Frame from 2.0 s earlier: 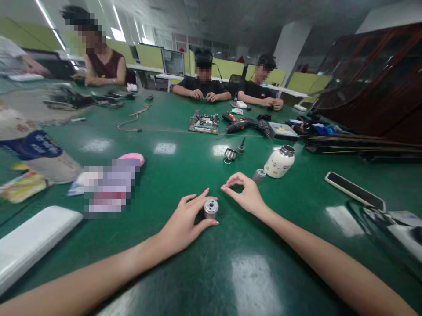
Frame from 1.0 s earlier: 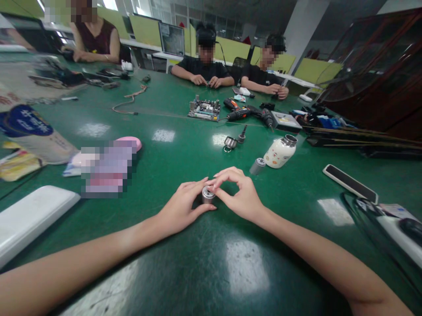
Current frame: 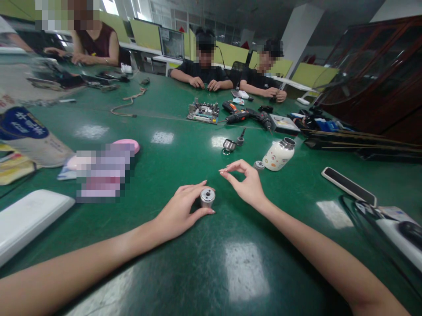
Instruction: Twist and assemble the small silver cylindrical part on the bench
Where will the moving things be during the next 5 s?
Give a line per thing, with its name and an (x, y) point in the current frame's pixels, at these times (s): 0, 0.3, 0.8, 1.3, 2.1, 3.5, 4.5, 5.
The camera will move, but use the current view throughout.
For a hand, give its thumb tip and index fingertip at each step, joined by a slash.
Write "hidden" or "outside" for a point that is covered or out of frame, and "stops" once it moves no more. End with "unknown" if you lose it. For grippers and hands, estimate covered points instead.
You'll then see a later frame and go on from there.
right hand: (220, 174)/(225, 173) (219, 180)/(220, 180) (209, 191)/(209, 192) (211, 185)/(215, 175) (218, 175)/(226, 172) (206, 194)/(212, 185) (212, 185)/(216, 180) (208, 193)/(215, 194)

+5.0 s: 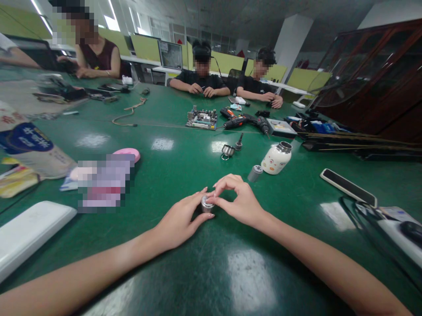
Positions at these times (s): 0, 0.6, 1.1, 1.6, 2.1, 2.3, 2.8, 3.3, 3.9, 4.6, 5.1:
right hand: (207, 199)/(215, 200) (207, 199)/(215, 199) (220, 183)/(231, 185) (215, 186)/(225, 192) (210, 199)/(218, 205) (213, 190)/(219, 188) (208, 198)/(214, 194) (216, 187)/(224, 185) (209, 196)/(212, 198) (206, 198)/(212, 196) (220, 185)/(225, 181)

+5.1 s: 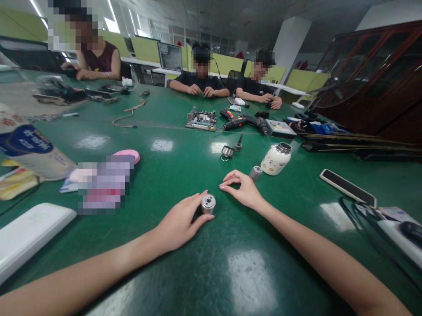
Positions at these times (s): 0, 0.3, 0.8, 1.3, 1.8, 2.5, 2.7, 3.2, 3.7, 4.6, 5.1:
left hand: (211, 216)/(213, 199) (211, 216)/(214, 197) (212, 216)/(214, 202) (212, 216)/(214, 203) (212, 217)/(216, 201) (212, 216)/(214, 199) (212, 215)/(214, 199) (212, 215)/(215, 198) (212, 216)/(215, 200) (212, 217)/(215, 200) (208, 207)/(212, 198)
right hand: (220, 185)/(225, 182) (218, 191)/(223, 185) (209, 198)/(211, 197) (206, 201)/(211, 200) (205, 203)/(215, 202) (218, 188)/(223, 186) (220, 183)/(226, 184) (220, 184)/(223, 182) (211, 197)/(215, 194) (217, 193)/(223, 188) (207, 210)/(206, 189)

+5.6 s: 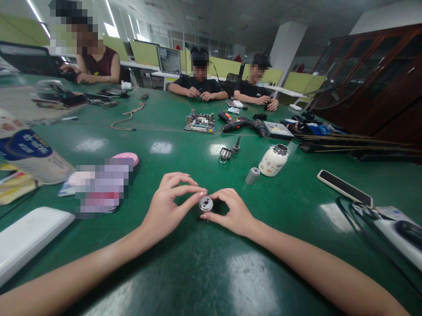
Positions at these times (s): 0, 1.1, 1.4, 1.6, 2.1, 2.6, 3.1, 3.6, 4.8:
left hand: (202, 193)/(205, 191) (205, 199)/(209, 198) (207, 203)/(214, 199) (208, 204)/(211, 191) (205, 202)/(212, 194) (198, 187)/(194, 179) (196, 192)/(195, 179) (207, 203)/(206, 184) (207, 202)/(202, 173)

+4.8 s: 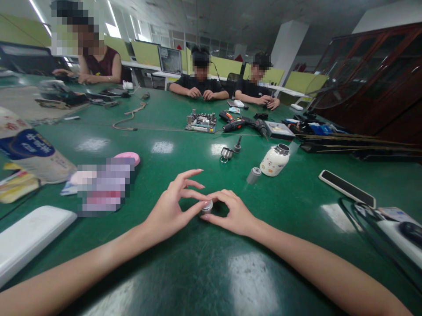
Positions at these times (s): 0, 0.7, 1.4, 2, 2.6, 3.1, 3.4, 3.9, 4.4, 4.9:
left hand: (208, 202)/(203, 173) (195, 195)/(193, 168) (206, 203)/(206, 177) (204, 198)/(202, 179) (196, 190)/(194, 175) (205, 200)/(205, 189) (205, 204)/(208, 190) (200, 192)/(196, 188) (197, 190)/(194, 184) (202, 203)/(210, 195)

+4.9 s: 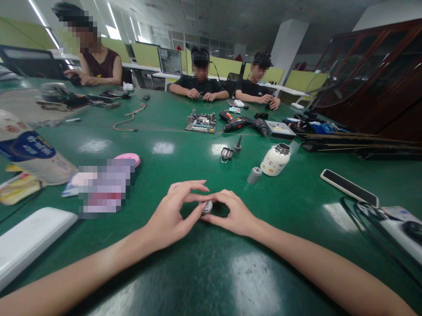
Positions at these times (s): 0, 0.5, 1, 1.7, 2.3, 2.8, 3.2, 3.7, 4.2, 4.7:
small silver metal cylinder: (206, 208) (206, 207) (205, 208) (206, 208) (206, 208) (205, 203) (202, 194) (202, 186) (202, 192) (205, 204)
left hand: (203, 204)/(211, 196) (204, 200)/(200, 191) (192, 190)/(189, 180) (205, 200)/(201, 190) (205, 205)/(204, 192) (208, 208)/(207, 195) (202, 201)/(202, 189) (203, 192)/(202, 182) (203, 194)/(204, 186) (207, 200)/(206, 203)
right hand: (202, 220)/(204, 205) (202, 221)/(202, 203) (203, 221)/(203, 204) (202, 221)/(203, 203) (202, 220)/(203, 204) (203, 214)/(206, 206) (202, 202)/(205, 197) (202, 194)/(203, 190) (199, 201)/(204, 194) (196, 214)/(203, 204)

